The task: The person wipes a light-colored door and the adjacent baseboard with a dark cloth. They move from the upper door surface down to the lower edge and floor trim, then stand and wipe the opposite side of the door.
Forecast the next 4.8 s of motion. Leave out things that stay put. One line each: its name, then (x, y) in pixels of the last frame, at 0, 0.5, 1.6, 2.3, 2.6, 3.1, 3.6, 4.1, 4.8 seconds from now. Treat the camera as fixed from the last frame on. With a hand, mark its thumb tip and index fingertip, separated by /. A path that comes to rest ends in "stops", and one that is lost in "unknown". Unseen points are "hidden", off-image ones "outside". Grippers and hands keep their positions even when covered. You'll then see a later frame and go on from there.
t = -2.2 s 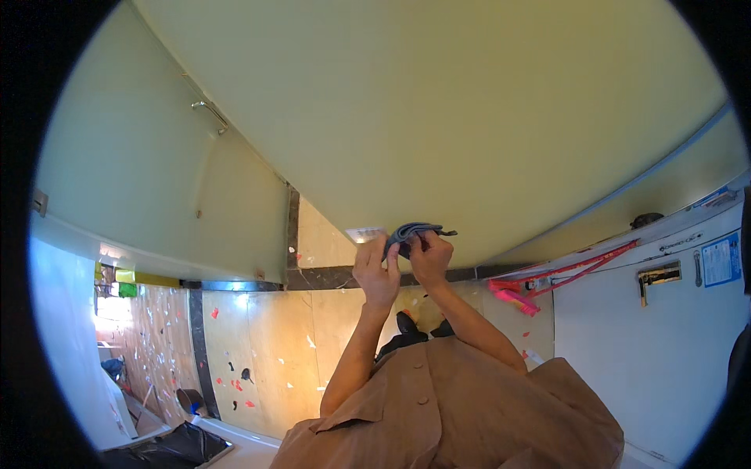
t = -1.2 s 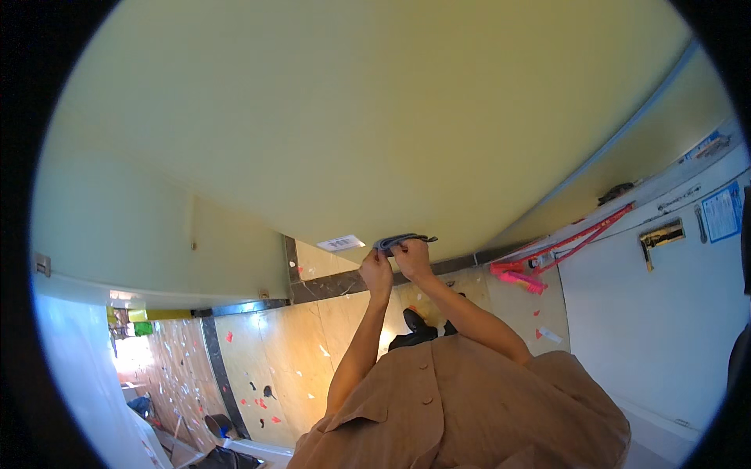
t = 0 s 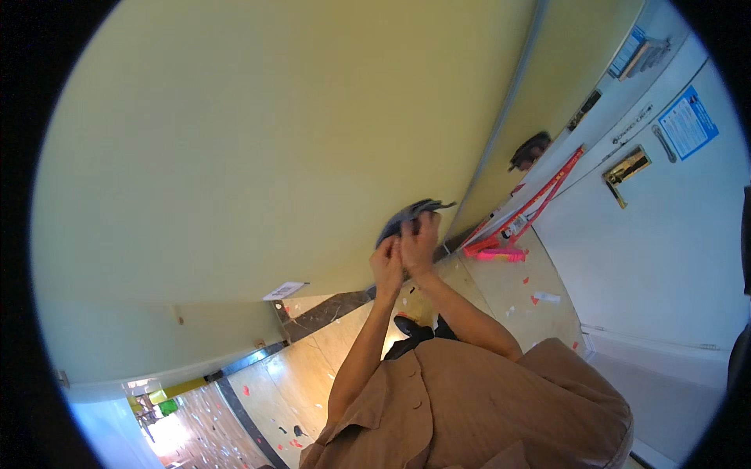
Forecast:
dark blue-gray cloth: (410, 215) (454, 199) (398, 239) (320, 278) (314, 289) (344, 281) (327, 284) (338, 275) (325, 281)
left hand: (395, 242)/(398, 240) (397, 263)/(401, 260) (401, 278)/(396, 274) (326, 281)/(326, 281) (318, 287)/(320, 288) (347, 282)/(347, 280) (324, 290)/(335, 287) (338, 276)/(346, 275) (322, 295)/(321, 278)
right hand: (404, 222)/(413, 219) (452, 197)/(458, 196) (405, 230)/(400, 229) (334, 271)/(332, 271) (328, 282)/(326, 283) (359, 277)/(358, 276) (340, 295)/(332, 286) (352, 288)/(349, 274) (335, 294)/(324, 291)

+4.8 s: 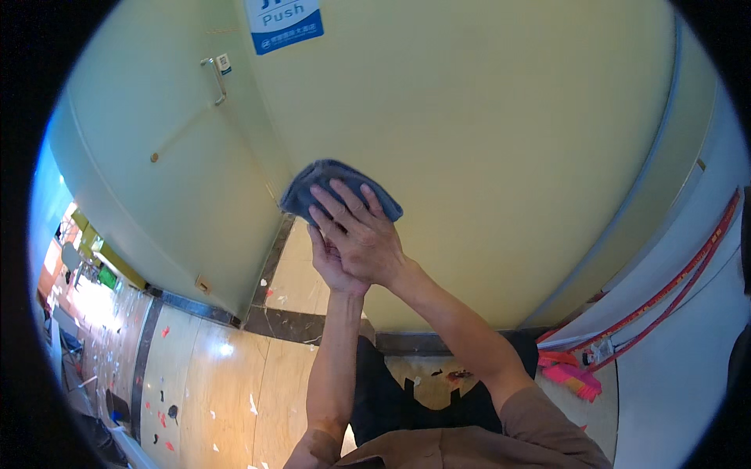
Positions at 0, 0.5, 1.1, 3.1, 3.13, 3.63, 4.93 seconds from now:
dark blue-gray cloth: (338, 195) (465, 221) (520, 203) (534, 289) (531, 291) (518, 195) (503, 251)
left hand: (314, 229)/(336, 200) (428, 239)/(445, 241) (483, 221)/(499, 219) (516, 300)/(518, 302) (514, 302)/(515, 304) (477, 228)/(491, 224) (477, 265)/(484, 275)
right hand: (335, 239)/(323, 210) (435, 246)/(440, 220) (485, 225)/(498, 198) (519, 295)/(540, 287) (516, 298)/(538, 291) (486, 220)/(500, 188) (477, 268)/(484, 250)

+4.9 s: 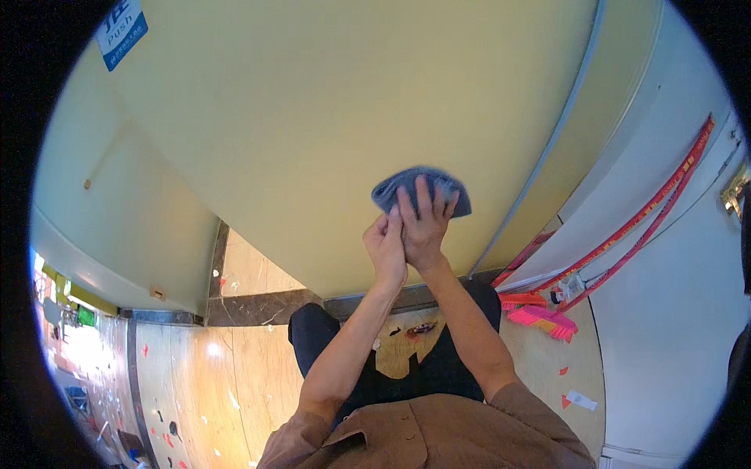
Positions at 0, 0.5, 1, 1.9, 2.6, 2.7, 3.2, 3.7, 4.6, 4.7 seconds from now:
dark blue-gray cloth: (422, 191) (417, 208) (370, 247) (346, 237) (303, 197) (285, 183) (297, 258) (343, 254) (425, 231) (402, 238)
left hand: (394, 212)/(406, 222) (387, 221)/(400, 235) (352, 255)/(366, 256) (337, 252)/(345, 241) (297, 230)/(308, 213) (280, 223)/(292, 205) (296, 283)/(297, 279) (324, 294)/(319, 290) (350, 295)/(345, 286) (342, 287)/(337, 276)
right hand: (396, 214)/(399, 193) (394, 230)/(395, 208) (361, 269)/(351, 253) (343, 261)/(330, 247) (295, 226)/(278, 204) (276, 219)/(259, 194) (305, 275)/(282, 266) (345, 277)/(323, 264) (395, 241)/(418, 224) (377, 239)/(414, 231)

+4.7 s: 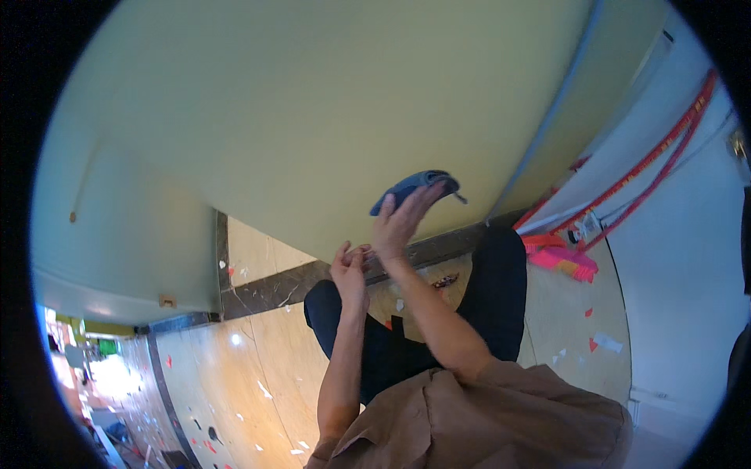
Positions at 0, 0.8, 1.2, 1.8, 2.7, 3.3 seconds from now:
dark blue-gray cloth: (415, 189) (327, 262) (402, 247) (337, 249) (400, 213) (421, 228)
left hand: (357, 252)/(349, 241) (311, 275)/(301, 269) (339, 274)/(336, 268) (337, 275)/(335, 272) (380, 264)/(378, 257) (377, 269)/(375, 264)
right hand: (388, 194)/(428, 180) (352, 247)/(340, 243) (419, 225)/(403, 223) (363, 232)/(349, 229) (403, 209)/(420, 203) (430, 218)/(430, 217)

